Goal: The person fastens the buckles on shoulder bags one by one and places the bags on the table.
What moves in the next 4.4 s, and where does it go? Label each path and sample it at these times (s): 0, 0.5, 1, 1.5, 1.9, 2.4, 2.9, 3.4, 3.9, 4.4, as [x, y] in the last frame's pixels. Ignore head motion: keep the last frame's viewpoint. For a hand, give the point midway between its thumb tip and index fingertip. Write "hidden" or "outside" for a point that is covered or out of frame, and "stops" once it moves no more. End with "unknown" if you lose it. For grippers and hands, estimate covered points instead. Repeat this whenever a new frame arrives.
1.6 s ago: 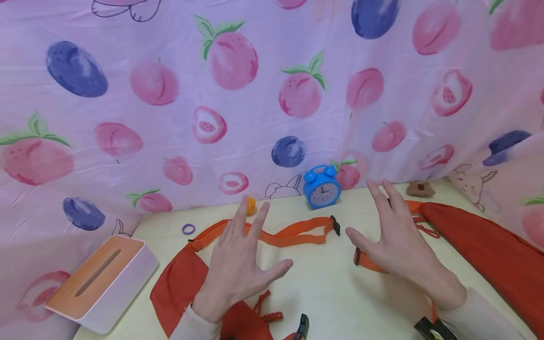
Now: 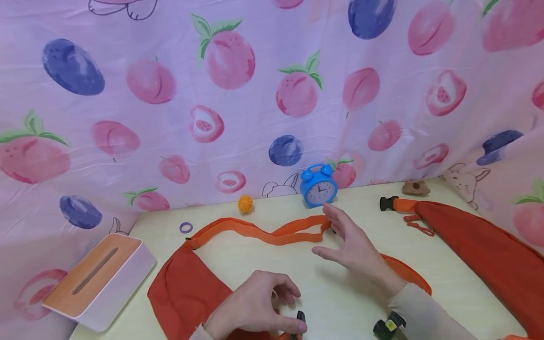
left hand: [298, 297] [297, 308] [297, 310] [296, 308] [296, 307] [298, 308] [293, 276] [285, 255] stops
right hand: [314, 220] [320, 218] [324, 222] [326, 225] [325, 229] [323, 232] [317, 224] [318, 225] [313, 230] [312, 236]

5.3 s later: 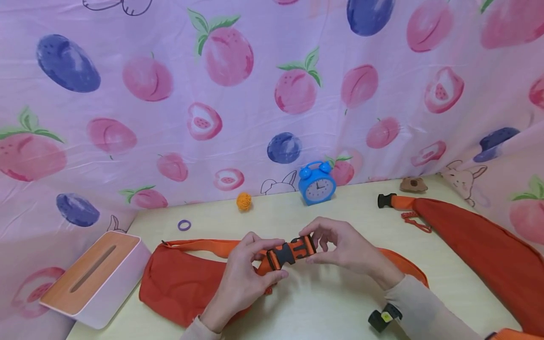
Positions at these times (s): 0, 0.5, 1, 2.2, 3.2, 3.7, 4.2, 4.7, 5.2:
rust-red shoulder bag with orange strap: [189, 287] [190, 286] [189, 287] [191, 286] [192, 286] [192, 285] [197, 285] [202, 289] [202, 289]
left hand: [286, 251] [283, 248] [281, 249] [284, 250] [284, 250] [283, 250] [292, 261] [290, 243] [302, 223]
right hand: [301, 241] [297, 245] [298, 244] [296, 247] [295, 246] [308, 226] [315, 216] [328, 204] [351, 185]

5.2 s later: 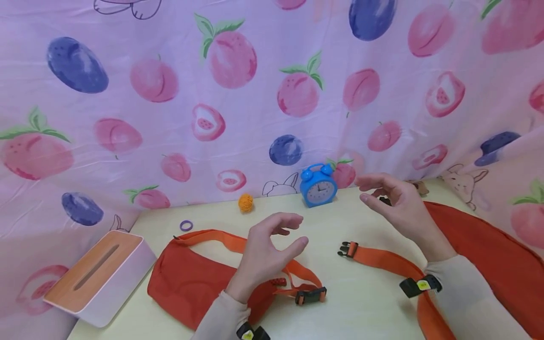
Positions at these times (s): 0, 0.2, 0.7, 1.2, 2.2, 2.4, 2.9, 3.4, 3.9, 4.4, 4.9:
rust-red shoulder bag with orange strap: [496, 257] [496, 257] [496, 257] [496, 257] [510, 251] [510, 251] [513, 253] [520, 260] [518, 263] stops
left hand: [303, 224] [312, 221] [337, 220] [350, 221] [354, 236] [352, 235] [348, 235] [349, 235] [343, 234] [343, 233] [342, 226]
right hand: [352, 187] [361, 182] [370, 181] [382, 183] [380, 203] [380, 205] [383, 203] [383, 203] [383, 203] [383, 204] [382, 209]

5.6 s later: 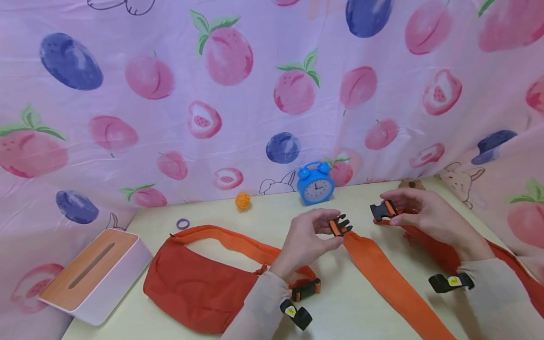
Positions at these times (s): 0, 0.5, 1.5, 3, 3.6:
rust-red shoulder bag with orange strap: [502, 260] [444, 257] [432, 260] stops
right hand: [376, 205] [370, 210] [359, 215] [356, 219] [354, 218]

